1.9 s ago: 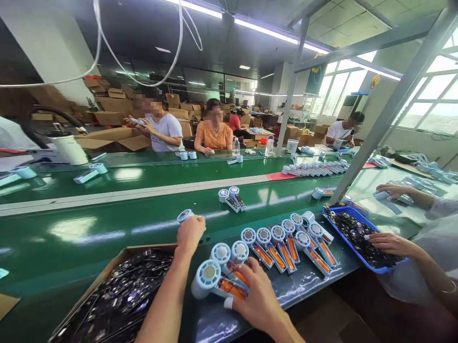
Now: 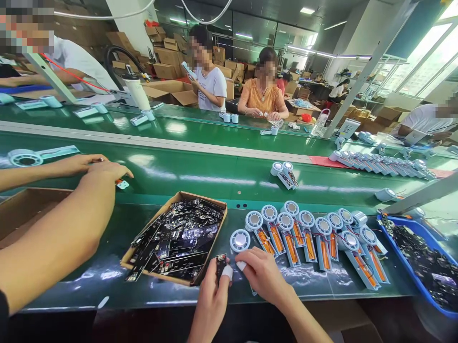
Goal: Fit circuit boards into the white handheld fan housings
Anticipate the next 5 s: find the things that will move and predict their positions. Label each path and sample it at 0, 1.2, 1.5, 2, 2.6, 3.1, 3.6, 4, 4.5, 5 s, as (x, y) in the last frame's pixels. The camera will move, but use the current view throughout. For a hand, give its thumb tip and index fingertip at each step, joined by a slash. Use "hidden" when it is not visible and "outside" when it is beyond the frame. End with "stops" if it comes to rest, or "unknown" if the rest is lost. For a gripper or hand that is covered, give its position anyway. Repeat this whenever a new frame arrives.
white handheld fan housing with orange battery: (243, 252) (239, 255) (239, 255) (239, 254) (242, 259) (243, 261) (240, 256) (241, 256) (243, 261) (243, 261)
narrow black circuit board: (221, 268) (222, 276) (223, 277) (227, 272) (230, 274) (226, 271) (222, 274) stops
left hand: (226, 268)/(228, 264) (229, 272)/(231, 277) (228, 273)/(232, 277) (224, 276)/(230, 277) (226, 276)/(234, 279) (224, 275)/(227, 265) (230, 270)/(233, 271) (226, 271)/(228, 263) (227, 272)/(233, 264) (224, 275)/(229, 258)
right hand: (242, 263)/(233, 263) (238, 265)/(233, 271) (238, 267)/(237, 275) (239, 270)/(237, 275) (246, 264)/(236, 263) (248, 255)/(241, 254) (236, 267)/(227, 269) (239, 261)/(234, 266) (239, 262)/(228, 265) (255, 272)/(248, 263)

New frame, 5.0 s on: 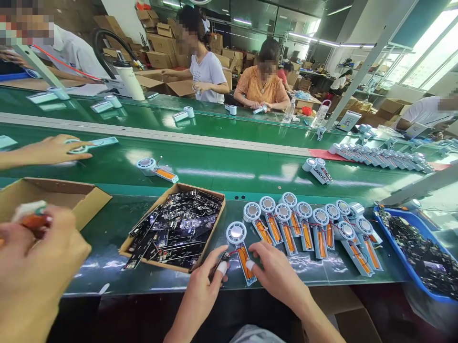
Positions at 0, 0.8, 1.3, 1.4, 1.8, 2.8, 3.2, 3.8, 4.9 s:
narrow black circuit board: (220, 263) (219, 259) (227, 254) (228, 254) (226, 256) (256, 282) (260, 251) (254, 268) (253, 259)
right hand: (253, 260)/(246, 252) (240, 248)/(230, 245) (240, 251)/(228, 251) (239, 251)/(228, 251) (239, 250)/(227, 248) (243, 262)/(243, 259) (254, 247)/(252, 249) (246, 254)/(255, 281) (257, 269)/(253, 247)

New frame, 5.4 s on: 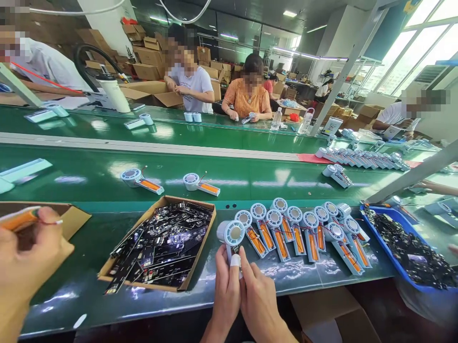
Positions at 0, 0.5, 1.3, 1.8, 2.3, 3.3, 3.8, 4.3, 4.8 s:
white handheld fan housing with orange battery: (235, 247) (230, 246) (225, 242) stops
white handheld fan housing with orange battery: (250, 232) (250, 232) (250, 232) (246, 228) (251, 255) stops
narrow black circuit board: (240, 269) (232, 272) (212, 254) stops
narrow black circuit board: hidden hidden hidden (246, 269) (239, 276) (234, 266) (239, 266) stops
left hand: (231, 254)/(229, 244) (227, 253)/(229, 250) (153, 239)/(160, 234) (246, 252)/(249, 247) (245, 275)/(247, 261) (236, 263)/(237, 262) (239, 266)/(245, 273) (234, 271)/(244, 270) (236, 267)/(245, 266)
right hand: (245, 274)/(237, 246) (239, 282)/(230, 247) (252, 262)/(245, 236) (258, 237)/(251, 236) (257, 255)/(251, 258) (250, 260)/(242, 263) (252, 261)/(248, 271) (249, 262)/(245, 267) (253, 259)/(247, 257)

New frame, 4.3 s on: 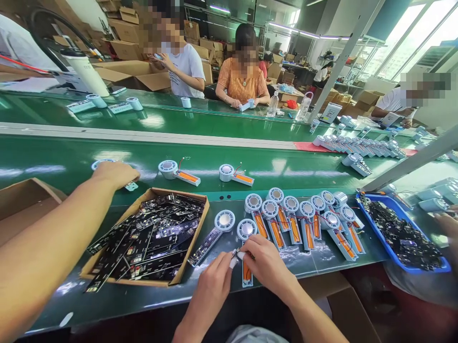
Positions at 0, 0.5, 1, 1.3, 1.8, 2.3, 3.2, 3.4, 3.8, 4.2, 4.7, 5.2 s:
narrow black circuit board: (233, 256) (236, 254) (229, 258) (230, 262) (228, 260) (228, 263) (223, 261) (229, 261) (234, 260) (230, 261) (231, 256) (234, 257)
left hand: (229, 263)/(240, 261) (231, 258)/(241, 256) (227, 261)/(233, 251) (229, 266)/(235, 258) (237, 256)/(240, 264) (229, 264)/(236, 250) (227, 262)/(232, 248) (227, 264)/(231, 247) (224, 264)/(237, 251) (225, 272)/(245, 267) (228, 260)/(232, 254) (228, 265)/(237, 255)
right hand: (245, 252)/(240, 258) (249, 250)/(242, 248) (254, 251)/(245, 252) (244, 250)/(235, 251) (245, 256)/(234, 258) (246, 251)/(237, 255) (254, 245)/(244, 245) (257, 263)/(247, 254) (245, 259)/(236, 259) (251, 251)/(240, 251) (244, 250)/(235, 251) (244, 254)/(236, 254)

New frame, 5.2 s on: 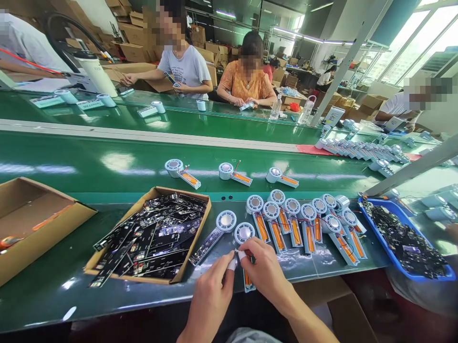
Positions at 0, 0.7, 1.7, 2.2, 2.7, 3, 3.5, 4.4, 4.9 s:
white handheld fan housing with orange battery: (246, 251) (248, 249) (242, 257) (237, 252) (239, 258) (242, 258) (241, 252) (245, 243) (246, 245)
narrow black circuit board: (234, 257) (234, 259) (268, 271) (267, 254) (247, 268) (255, 277) (254, 266) (249, 266) (252, 259)
left hand: (228, 265)/(238, 256) (231, 261)/(240, 255) (241, 255)/(243, 247) (239, 253)/(235, 243) (234, 256)/(237, 244) (243, 261)/(241, 248) (239, 250)/(243, 245) (243, 250)/(241, 242) (248, 255)/(249, 256)
right hand: (244, 254)/(236, 255) (242, 250)/(234, 254) (254, 251)/(253, 249) (263, 251)/(257, 246) (242, 263)/(251, 288) (251, 255)/(254, 281) (251, 269)/(249, 247) (252, 274)/(250, 241) (254, 267)/(252, 239)

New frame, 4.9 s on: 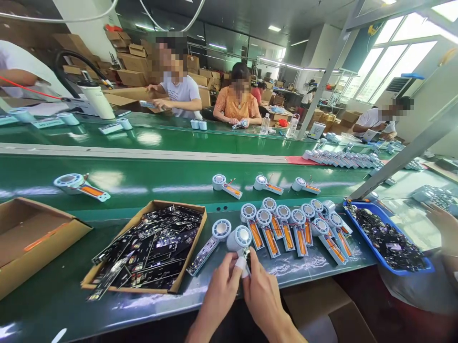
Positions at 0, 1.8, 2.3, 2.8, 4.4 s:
white handheld fan housing with orange battery: (240, 249) (261, 164) stops
white handheld fan housing with orange battery: (225, 186) (225, 186) (225, 186) hidden (219, 248)
white handheld fan housing with orange battery: (268, 185) (268, 185) (282, 177) hidden (250, 240)
narrow black circuit board: (246, 261) (264, 169) stops
right hand: (250, 274)/(246, 246) (269, 179)/(270, 173) (271, 187)/(273, 182) unknown

